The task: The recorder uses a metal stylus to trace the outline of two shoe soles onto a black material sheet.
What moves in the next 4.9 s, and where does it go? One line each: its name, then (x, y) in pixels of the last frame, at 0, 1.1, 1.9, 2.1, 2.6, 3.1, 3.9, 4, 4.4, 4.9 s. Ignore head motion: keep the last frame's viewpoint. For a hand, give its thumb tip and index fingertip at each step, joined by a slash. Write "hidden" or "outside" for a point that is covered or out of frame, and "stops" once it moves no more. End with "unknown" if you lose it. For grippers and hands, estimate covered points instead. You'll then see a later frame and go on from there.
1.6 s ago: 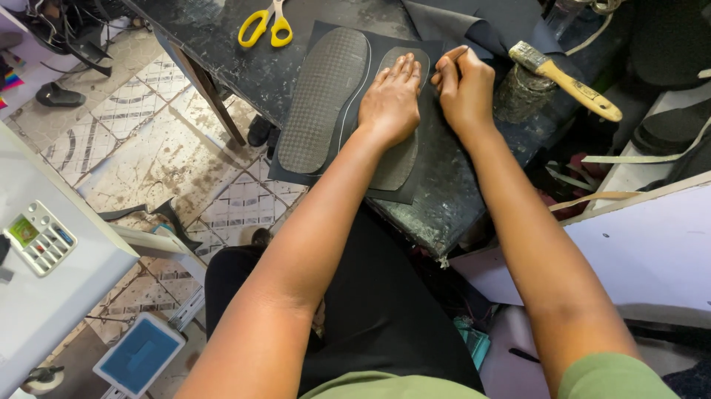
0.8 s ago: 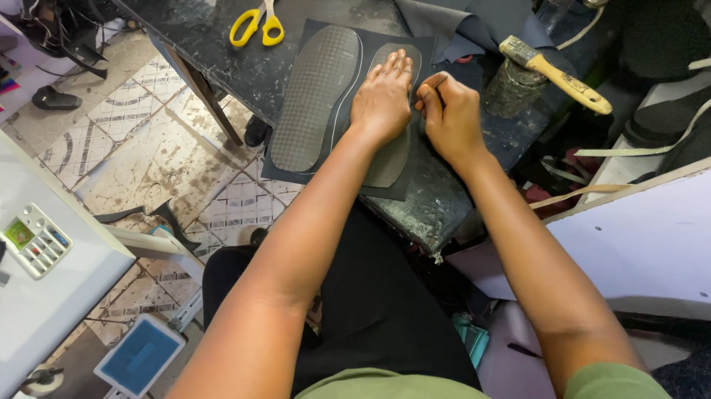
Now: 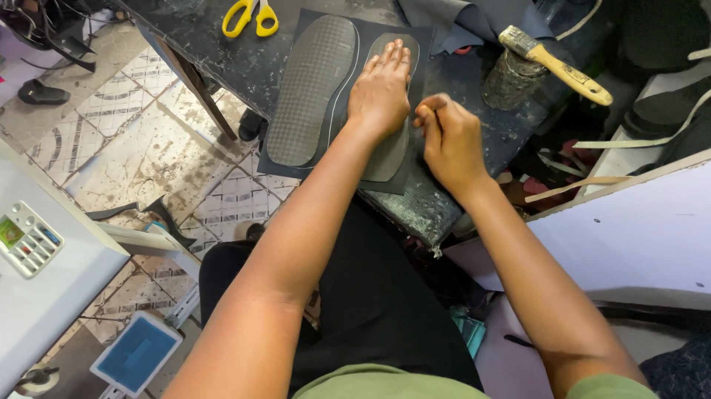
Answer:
thin metal stylus: (430, 111) (428, 87) (428, 133) (429, 127) (420, 146) (419, 151) (423, 141) (423, 139) (421, 134) (439, 115)
left hand: (405, 78)/(405, 47) (406, 75)/(408, 61) (410, 74)/(405, 66) (412, 73)/(405, 66) (410, 69)/(403, 69) (411, 70)/(401, 65) (397, 131)/(386, 113) (395, 143)/(384, 118) (386, 157)/(390, 124) (371, 148)/(379, 142)
right hand: (425, 105)/(422, 111) (424, 82)/(423, 91) (419, 130)/(419, 132) (423, 121)/(422, 127) (412, 140)/(413, 142) (411, 146)/(410, 149) (416, 137)/(416, 145) (416, 134)/(415, 143) (412, 130)/(412, 140) (432, 107)/(426, 121)

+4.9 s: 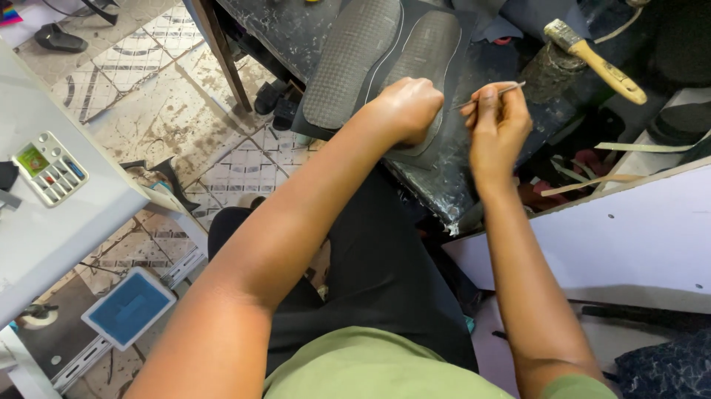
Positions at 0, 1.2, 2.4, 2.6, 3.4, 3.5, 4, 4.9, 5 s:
thin metal stylus: (489, 95) (451, 139) (440, 144) (437, 147) (433, 149) (439, 149) (448, 159) (437, 161) (448, 160)
left hand: (410, 125)/(418, 121) (423, 132)/(433, 94) (407, 137)/(432, 96) (405, 138)/(432, 95) (411, 138)/(433, 94) (404, 139)/(433, 95) (419, 135)/(438, 98) stops
right hand: (484, 86)/(475, 100) (446, 131)/(444, 138) (434, 138)/(435, 144) (430, 142)/(431, 145) (426, 146)/(426, 151) (437, 142)/(435, 148) (440, 152)/(436, 156) (431, 151)/(428, 155) (440, 149)/(436, 154)

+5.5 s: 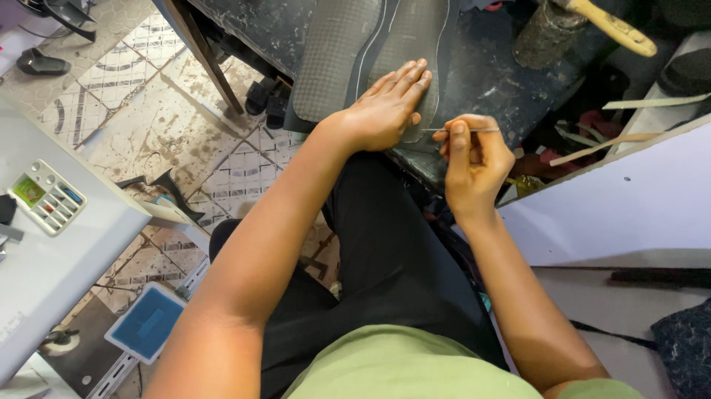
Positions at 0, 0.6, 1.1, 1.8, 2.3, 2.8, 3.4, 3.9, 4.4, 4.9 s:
thin metal stylus: (460, 130) (415, 144) (413, 147) (431, 143) (409, 142) (418, 148) (501, 104) (434, 88) (374, 73) (368, 90)
left hand: (415, 114)/(427, 71) (418, 119)/(427, 71) (418, 119)/(427, 72) (420, 120)/(427, 71) (416, 118)/(425, 71) (419, 119)/(427, 71) (419, 120)/(429, 73) (453, 104)/(427, 79) (493, 120)/(432, 68) (501, 116)/(443, 85)
right hand: (454, 124)/(449, 125) (406, 137)/(405, 135) (404, 139)/(401, 137) (427, 133)/(424, 135) (402, 135)/(401, 133) (413, 139)/(412, 140) (499, 92)/(494, 97) outside (371, 87)/(371, 89) (371, 105)/(369, 102)

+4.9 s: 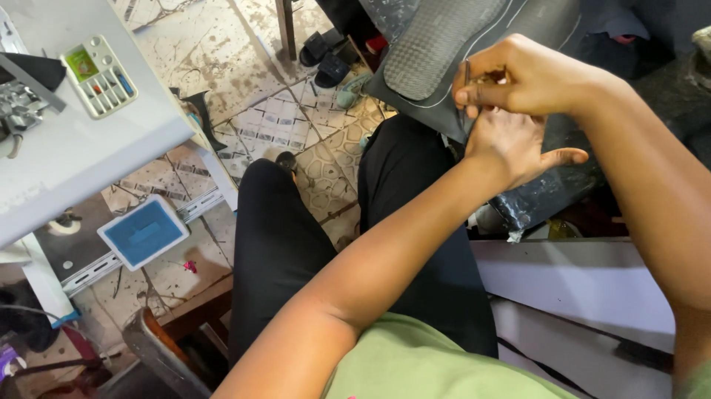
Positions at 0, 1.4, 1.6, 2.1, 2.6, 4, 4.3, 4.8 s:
thin metal stylus: (465, 83) (451, 85) (449, 85) (449, 85) (457, 64) (528, 18) (527, 15) outside
left hand: (584, 160)/(531, 107) (581, 158)/(527, 108) (579, 160)/(526, 100) (579, 164)/(529, 107) (582, 160)/(538, 85) (549, 116)/(543, 93) (543, 91)/(538, 77) (555, 97)/(536, 61)
right hand: (463, 100)/(459, 96) (456, 99)/(450, 100) (450, 100)/(449, 102) (452, 99)/(450, 101) (452, 78)/(454, 83) (533, 5)/(524, 16) (533, 2)/(524, 14) outside/(520, 0)

